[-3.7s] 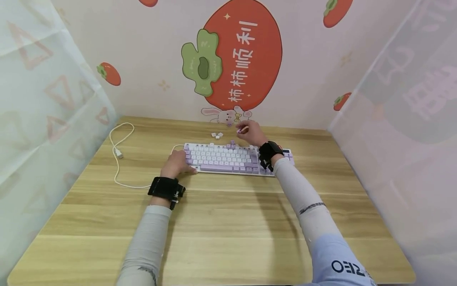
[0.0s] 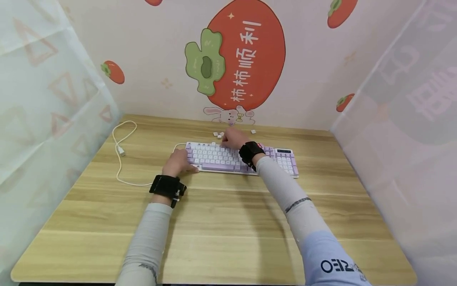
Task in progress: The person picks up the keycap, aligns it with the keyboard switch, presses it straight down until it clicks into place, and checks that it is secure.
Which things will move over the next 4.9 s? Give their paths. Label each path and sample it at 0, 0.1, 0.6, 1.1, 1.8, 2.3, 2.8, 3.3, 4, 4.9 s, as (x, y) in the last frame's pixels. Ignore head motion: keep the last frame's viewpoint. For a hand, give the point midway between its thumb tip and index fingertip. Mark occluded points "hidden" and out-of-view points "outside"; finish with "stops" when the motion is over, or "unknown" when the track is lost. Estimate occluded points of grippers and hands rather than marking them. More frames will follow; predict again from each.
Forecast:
right hand: (218, 145) (217, 146) (220, 144) (220, 144) (219, 145) (219, 145) (220, 144) (220, 146) (220, 147) (230, 142)

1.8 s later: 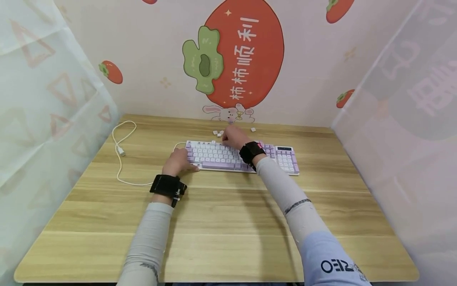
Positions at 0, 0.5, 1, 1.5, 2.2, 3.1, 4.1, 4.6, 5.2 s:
purple keycap: hidden hidden hidden hidden hidden (235, 141) (231, 133) (222, 135) (220, 139)
right hand: (219, 143) (219, 143) (220, 143) (220, 144) (220, 145) (230, 141) (223, 133) (216, 136) (215, 141)

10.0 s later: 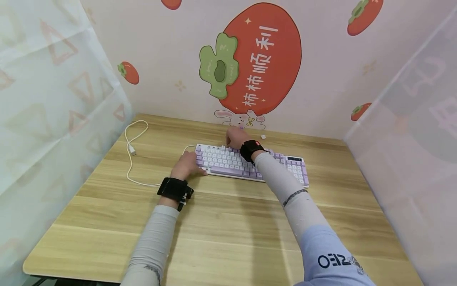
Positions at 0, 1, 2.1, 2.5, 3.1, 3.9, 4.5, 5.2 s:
right hand: (224, 146) (212, 137) (204, 139) (205, 142) (208, 142) stops

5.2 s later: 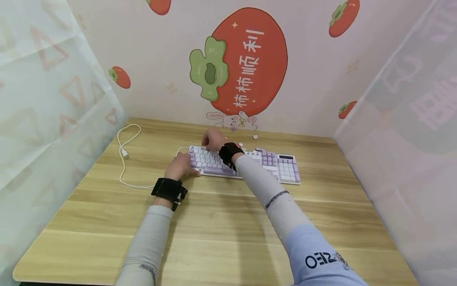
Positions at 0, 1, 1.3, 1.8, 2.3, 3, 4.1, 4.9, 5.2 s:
white keycap: hidden hidden (240, 147) (239, 146) (238, 143) (234, 143) (229, 147) (221, 146) (219, 148)
right hand: (201, 147) (207, 144) (233, 140) (234, 147) (233, 144) (229, 144) (226, 146) (217, 146) (214, 149)

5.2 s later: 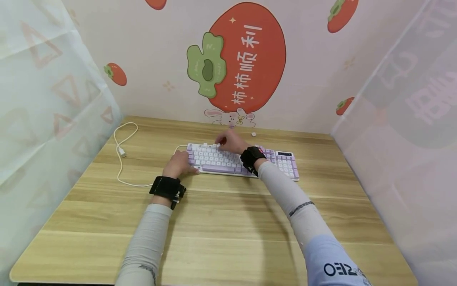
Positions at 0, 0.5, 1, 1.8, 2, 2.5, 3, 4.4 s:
white keycap: (217, 145) (210, 144) (201, 142) (199, 145) (199, 145) hidden hidden (201, 145)
right hand: (213, 146) (205, 146) (197, 143) (194, 145) (194, 145) (194, 149) (193, 151) (225, 141)

